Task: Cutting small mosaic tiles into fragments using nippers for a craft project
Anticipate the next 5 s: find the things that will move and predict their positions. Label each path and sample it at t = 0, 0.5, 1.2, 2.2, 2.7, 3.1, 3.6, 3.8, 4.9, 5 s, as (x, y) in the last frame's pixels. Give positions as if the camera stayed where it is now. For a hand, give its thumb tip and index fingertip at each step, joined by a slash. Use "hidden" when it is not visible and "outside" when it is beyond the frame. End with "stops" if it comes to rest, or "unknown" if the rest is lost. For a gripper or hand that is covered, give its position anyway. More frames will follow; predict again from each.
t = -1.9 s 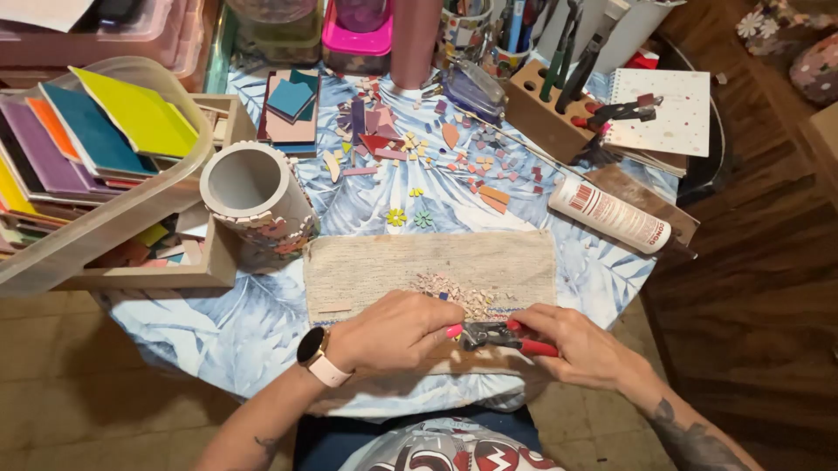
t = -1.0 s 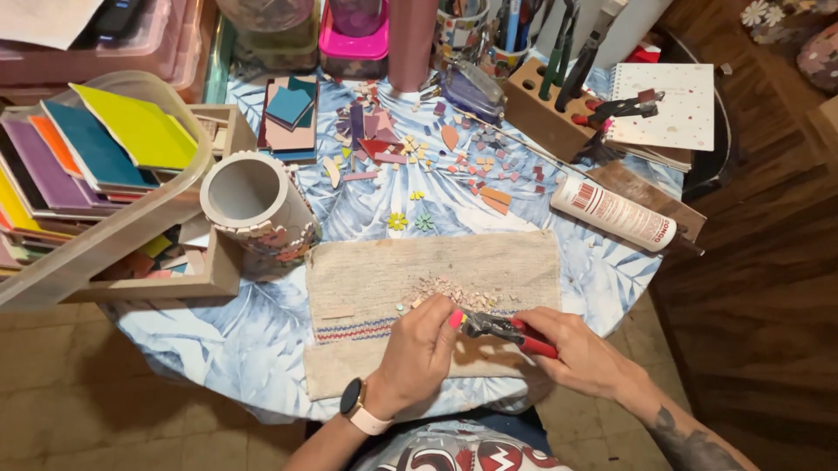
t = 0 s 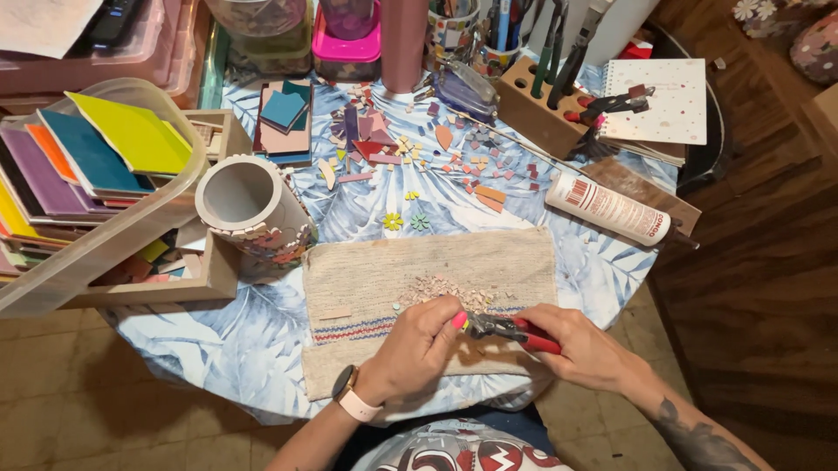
red-handled tile nippers: (511, 331) (510, 332) (508, 329) (512, 329) (509, 328) (505, 329) (505, 332) (505, 332) (519, 293) (518, 286)
left hand: (461, 317)/(449, 338) (462, 318)/(445, 331) (456, 315)/(448, 334) (457, 322)/(448, 329) (455, 313)/(449, 334) (458, 319)/(454, 337) (460, 322)/(454, 342) (463, 323)/(457, 343) (449, 302)/(441, 328) (447, 297)/(444, 325)
right hand: (527, 343)/(515, 331) (525, 342)/(513, 327) (528, 346)/(514, 326) (534, 343)/(516, 323) (522, 340)/(521, 335) (539, 349)/(518, 328) (543, 354)/(520, 333) (541, 351)/(528, 341) (522, 323)/(547, 279) (515, 316)/(533, 268)

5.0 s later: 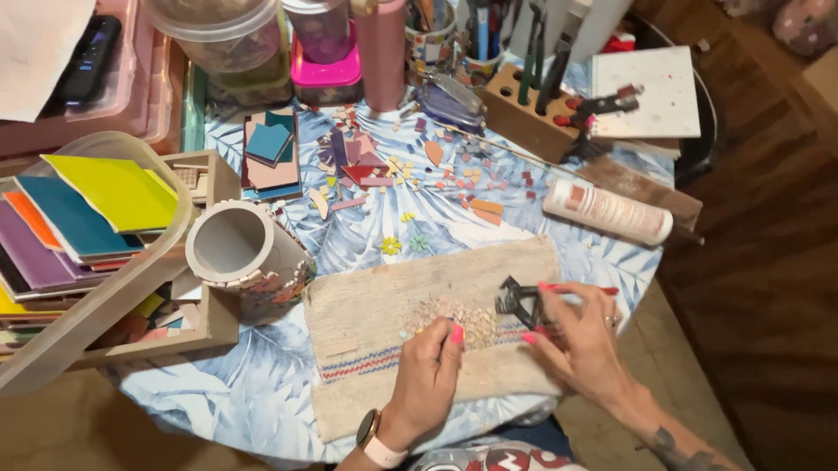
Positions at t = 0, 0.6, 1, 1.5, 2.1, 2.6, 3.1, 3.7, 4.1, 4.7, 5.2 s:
left hand: (457, 329)/(456, 356) (409, 297)/(424, 290) (461, 349)/(463, 354) (468, 354)/(452, 364) (454, 357)/(466, 356) (409, 305)/(416, 300) (400, 221)/(392, 211) stops
right hand: (527, 337)/(541, 286) (418, 217)/(409, 217) (408, 201)/(399, 192) (411, 200)/(406, 194) (409, 201)/(405, 196) (414, 209)/(409, 199) stops

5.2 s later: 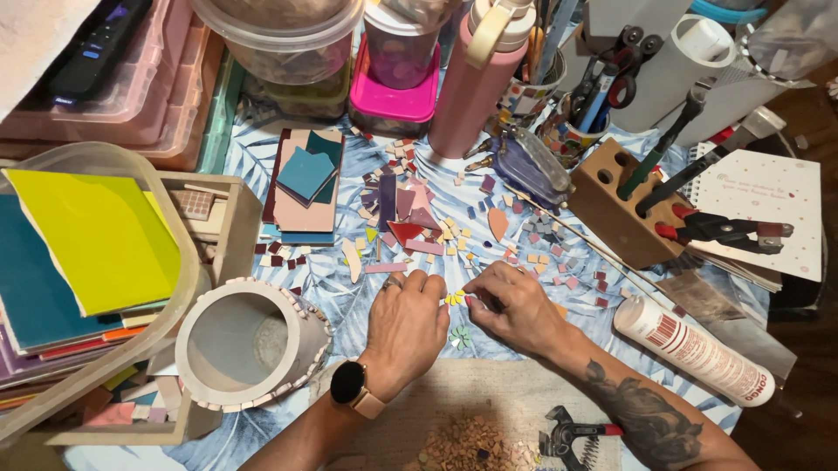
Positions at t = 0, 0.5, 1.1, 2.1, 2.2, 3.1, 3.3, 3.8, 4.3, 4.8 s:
red-handled tile nippers: (571, 436) (571, 436) (571, 436) (571, 436) (571, 436) outside outside outside outside (451, 452)
left hand: (444, 310)/(438, 302) (444, 310)/(438, 302) (442, 311)/(439, 300) (450, 318)/(442, 301) (453, 360)/(444, 336) outside outside outside outside outside
right hand: (471, 300)/(468, 293) (472, 302)/(469, 293) (457, 309)/(464, 286) (472, 318)/(476, 280) (510, 335)/(509, 300) outside outside outside outside outside/(460, 464)

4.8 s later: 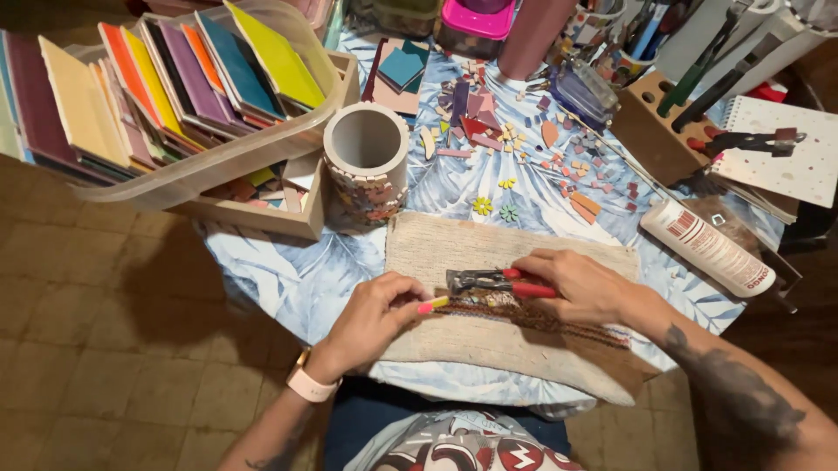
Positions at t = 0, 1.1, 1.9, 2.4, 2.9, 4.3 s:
red-handled tile nippers: (500, 281) (490, 283) (506, 255) (658, 309) (646, 313) (566, 324)
left hand: (427, 303)/(428, 298) (432, 299)/(436, 299) (421, 282)/(419, 277) (486, 257)/(463, 254) (496, 252)/(493, 249) (520, 285)/(523, 282)
right hand: (529, 299)/(512, 271) (525, 297)/(501, 279) (537, 283)/(534, 259) (636, 331)/(621, 324) (637, 336)/(621, 330) (590, 346)/(584, 325)

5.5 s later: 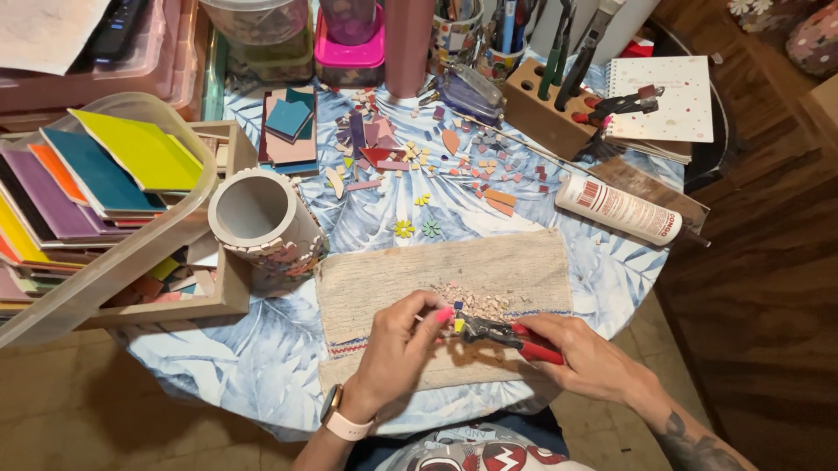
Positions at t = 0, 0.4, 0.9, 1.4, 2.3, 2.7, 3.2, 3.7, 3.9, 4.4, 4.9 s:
small yellow tile fragment: (458, 324) (459, 325) (462, 324) (465, 323) (457, 326) (458, 332) (454, 332) (459, 335) (460, 336) stops
left hand: (448, 313)/(451, 322) (457, 320)/(450, 340) (461, 314)/(454, 338) (461, 316)/(450, 338) (452, 320)/(446, 342) (453, 326)/(445, 343) (448, 328)/(447, 347) (454, 331)/(444, 349) (456, 333)/(445, 348) (458, 334)/(446, 350) (463, 337)/(445, 343)
right hand: (526, 353)/(517, 338) (524, 350)/(517, 334) (540, 341)/(550, 341) (531, 346)/(523, 328) (525, 350)/(520, 344) (528, 354)/(511, 326) (531, 358)/(511, 335) (536, 357)/(511, 326) (532, 354)/(515, 332) (535, 348)/(534, 347) (540, 352)/(513, 330)

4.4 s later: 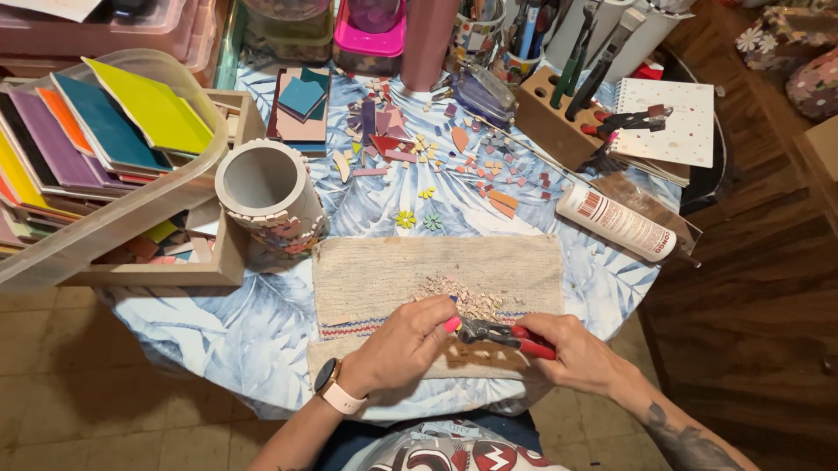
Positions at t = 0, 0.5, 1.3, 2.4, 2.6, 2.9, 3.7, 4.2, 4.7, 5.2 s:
right hand: (526, 347)/(525, 346) (531, 351)/(506, 327) (533, 354)/(526, 345) (533, 351)/(524, 342) (529, 351)/(519, 342) (540, 359)/(509, 325) (522, 353)/(513, 334) (537, 357)/(510, 325) (533, 357)/(511, 322) (534, 355)/(513, 330)

